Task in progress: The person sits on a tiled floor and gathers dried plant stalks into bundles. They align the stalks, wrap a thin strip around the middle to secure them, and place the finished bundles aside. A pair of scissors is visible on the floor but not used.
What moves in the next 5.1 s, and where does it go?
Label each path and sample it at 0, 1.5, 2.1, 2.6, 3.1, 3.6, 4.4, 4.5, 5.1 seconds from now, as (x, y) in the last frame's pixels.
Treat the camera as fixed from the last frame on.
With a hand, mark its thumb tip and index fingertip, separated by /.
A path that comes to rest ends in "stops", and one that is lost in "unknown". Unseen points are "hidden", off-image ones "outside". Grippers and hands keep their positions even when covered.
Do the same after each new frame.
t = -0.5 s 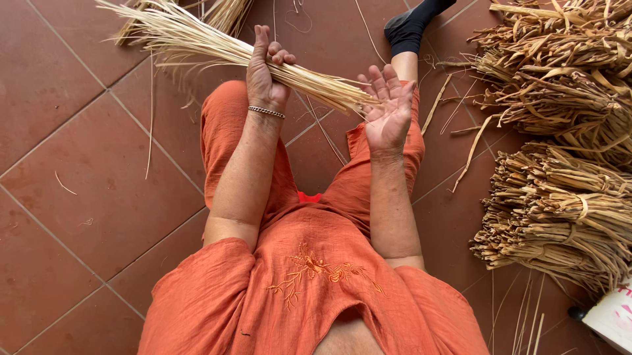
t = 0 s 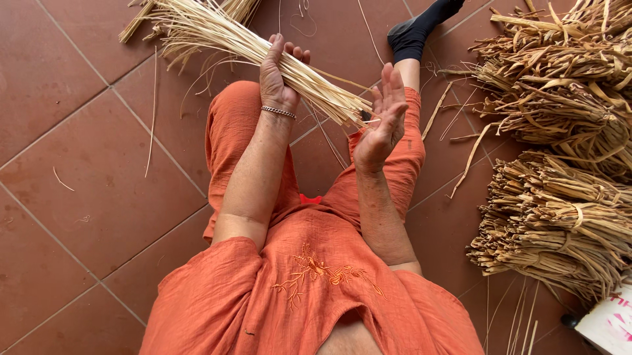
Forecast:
bundle of pale dried stalks: (255, 51) (231, 39) (218, 42) (236, 44) (261, 39) (307, 2) (449, 35) (446, 43) (412, 58)
left hand: (276, 38)/(275, 36) (261, 34)/(263, 31) (246, 34)/(251, 41) (274, 44)/(276, 48) (291, 33)/(300, 43) (353, 70)/(353, 67) (327, 121)/(326, 138) (325, 120)/(323, 135) (314, 105)/(323, 115)
right hand: (403, 108)/(395, 74) (357, 127)/(367, 103) (325, 113)/(338, 89) (388, 121)/(386, 84) (377, 109)/(376, 74) (344, 77)/(372, 38) (400, 57)/(394, 29) (405, 62)/(393, 34) (407, 80)/(404, 70)

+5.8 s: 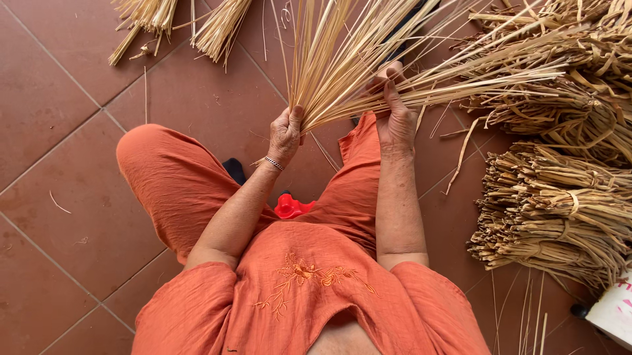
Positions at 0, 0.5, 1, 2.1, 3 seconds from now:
bundle of pale dried stalks: (363, 54) (357, 53) (371, 59) (417, 66) (396, 34)
left hand: (298, 107)/(307, 114) (298, 104)/(307, 112) (305, 110)/(312, 121) (335, 161)/(331, 151) (337, 69)/(330, 34)
right hand: (390, 83)/(390, 71) (396, 89)/(393, 72) (396, 93)/(401, 79) (388, 85)/(369, 61) (310, 49)/(318, 41)

